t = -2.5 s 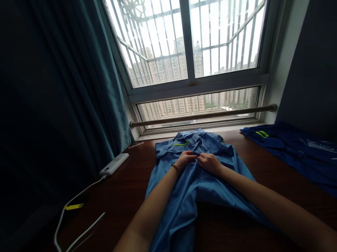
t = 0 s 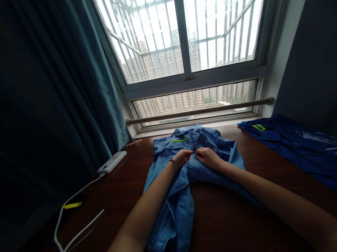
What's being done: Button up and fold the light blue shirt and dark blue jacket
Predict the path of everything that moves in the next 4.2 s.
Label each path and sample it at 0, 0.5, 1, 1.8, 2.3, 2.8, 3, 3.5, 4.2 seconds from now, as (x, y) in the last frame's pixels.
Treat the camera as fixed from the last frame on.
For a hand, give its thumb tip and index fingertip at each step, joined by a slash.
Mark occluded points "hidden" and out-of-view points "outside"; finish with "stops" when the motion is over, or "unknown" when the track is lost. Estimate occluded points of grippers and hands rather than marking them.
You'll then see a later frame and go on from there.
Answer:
left hand: (195, 153)/(192, 154) (194, 155)/(192, 156) (195, 151)/(192, 154) (200, 155)/(199, 153) (203, 155)/(200, 154) (202, 155)/(198, 151) (203, 156)/(198, 151) (198, 151)/(199, 152) (198, 149)/(197, 149)
right hand: (197, 156)/(197, 157) (195, 157)/(195, 157) (196, 155)/(196, 157) (198, 151)/(198, 154) (200, 149)/(202, 154) (199, 149)/(203, 158) (200, 148)/(202, 158) (199, 149)/(204, 157) (202, 145)/(201, 154)

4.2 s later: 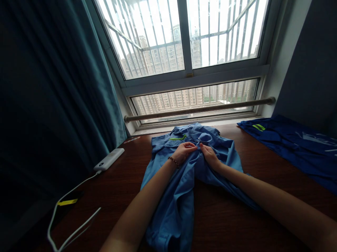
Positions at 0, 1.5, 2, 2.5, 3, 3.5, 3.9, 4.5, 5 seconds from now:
light blue shirt: (192, 167) (191, 165) (193, 164) (192, 164) (190, 160) (190, 165) stops
left hand: (197, 148)/(195, 148) (195, 154)/(195, 152) (195, 148)/(197, 142) (197, 147)/(195, 142) (183, 154)/(183, 155) (196, 151)/(194, 152) (193, 151)/(191, 152) (195, 151)/(193, 147) (192, 151)/(193, 151)
right hand: (201, 144)/(200, 153) (196, 152)/(193, 143) (201, 148)/(203, 149) (204, 144)/(203, 144) (216, 132)/(218, 130) (198, 154)/(197, 157) (196, 154)/(196, 154) (196, 151)/(197, 149) (196, 150)/(195, 148)

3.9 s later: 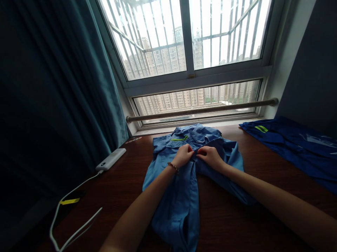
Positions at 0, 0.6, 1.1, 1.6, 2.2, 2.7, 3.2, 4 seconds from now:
light blue shirt: (191, 167) (192, 165) (192, 165) (193, 164) (194, 166) (194, 165) (193, 154) (202, 166)
left hand: (194, 152)/(193, 153) (197, 152)/(195, 148) (194, 152)/(195, 152) (200, 149)/(198, 150) (198, 149)/(201, 147) (200, 149)/(196, 146) (157, 134)/(154, 133) (199, 166)/(202, 145)
right hand: (198, 155)/(198, 155) (197, 152)/(198, 150) (198, 151)/(197, 149) (199, 148)/(201, 148) (199, 147)/(201, 148) (204, 143)/(206, 144) (226, 126)/(228, 125) unknown

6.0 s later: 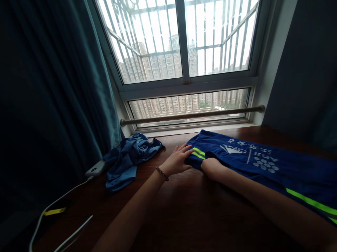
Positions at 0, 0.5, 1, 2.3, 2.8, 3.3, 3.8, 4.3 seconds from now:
dark blue jacket with reflective stripes: (266, 168) (226, 193) (216, 205) (215, 198) (211, 196) (213, 196) (214, 190) (216, 189)
left hand: (190, 169)/(195, 153) (187, 208)/(189, 206) (174, 148)/(175, 149) (128, 137)/(127, 137) (140, 141)/(143, 135) (197, 172)/(196, 168) (207, 155)/(207, 151) (207, 156)/(202, 159)
right hand: (208, 170)/(207, 171) (217, 240)/(216, 242) unknown

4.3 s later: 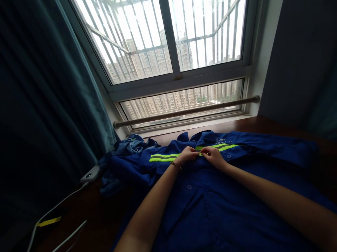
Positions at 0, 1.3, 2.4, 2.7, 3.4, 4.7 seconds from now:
left hand: (201, 153)/(197, 156) (201, 142)/(197, 145) (199, 149)/(200, 147) (200, 147)/(200, 144) (181, 132)/(177, 131) (200, 141)/(197, 140)
right hand: (203, 153)/(201, 154) (201, 147)/(202, 147) stops

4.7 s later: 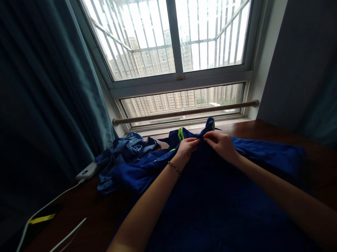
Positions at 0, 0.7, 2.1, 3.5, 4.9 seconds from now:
left hand: (201, 141)/(199, 140) (205, 148)/(201, 145) (201, 147)/(201, 146) (205, 149)/(202, 148) (200, 145)/(199, 145)
right hand: (207, 139)/(204, 136) (205, 144)/(204, 142) (201, 148)/(201, 144) (222, 127)/(223, 129) (204, 152)/(199, 148)

